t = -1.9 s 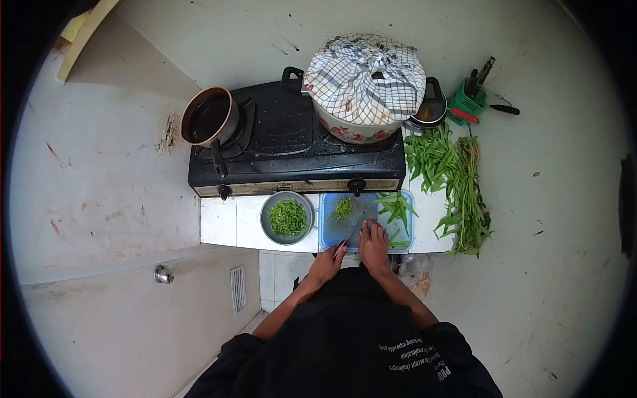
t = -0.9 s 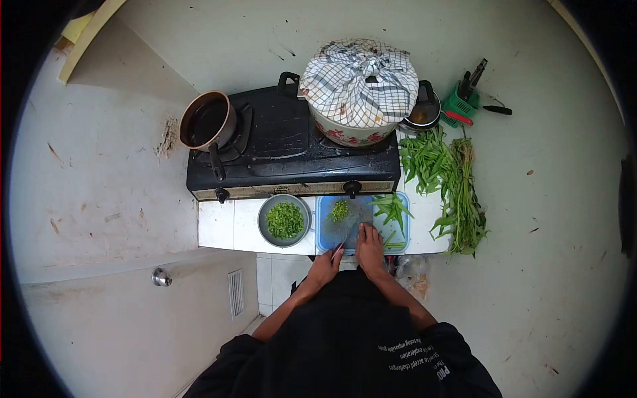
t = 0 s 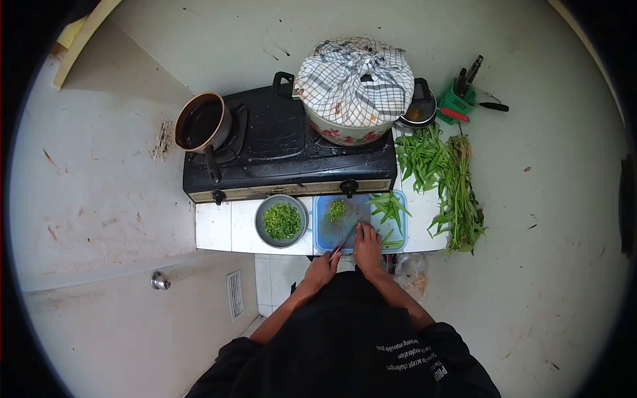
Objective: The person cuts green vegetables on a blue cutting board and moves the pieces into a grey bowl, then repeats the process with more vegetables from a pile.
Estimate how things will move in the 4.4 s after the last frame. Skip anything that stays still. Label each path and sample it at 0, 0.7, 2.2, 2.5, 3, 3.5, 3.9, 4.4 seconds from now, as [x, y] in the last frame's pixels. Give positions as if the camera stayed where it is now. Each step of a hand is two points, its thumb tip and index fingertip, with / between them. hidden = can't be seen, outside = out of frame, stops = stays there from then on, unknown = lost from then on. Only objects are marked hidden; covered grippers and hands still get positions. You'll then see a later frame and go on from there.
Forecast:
red-handled kitchen knife: [342, 243] [350, 236] [328, 235] [336, 236] [338, 234] [339, 234] [342, 228] [339, 236]
green vegetable stem: [388, 235] [388, 235] [356, 218] stops
left hand: [340, 252]/[332, 256] [345, 248]/[337, 253] [329, 242]/[322, 251] [333, 248]/[326, 256] stops
right hand: [358, 236]/[360, 224] [368, 235]/[367, 225] [362, 223]/[363, 216] [355, 220]/[353, 213] [362, 229]/[354, 217] stops

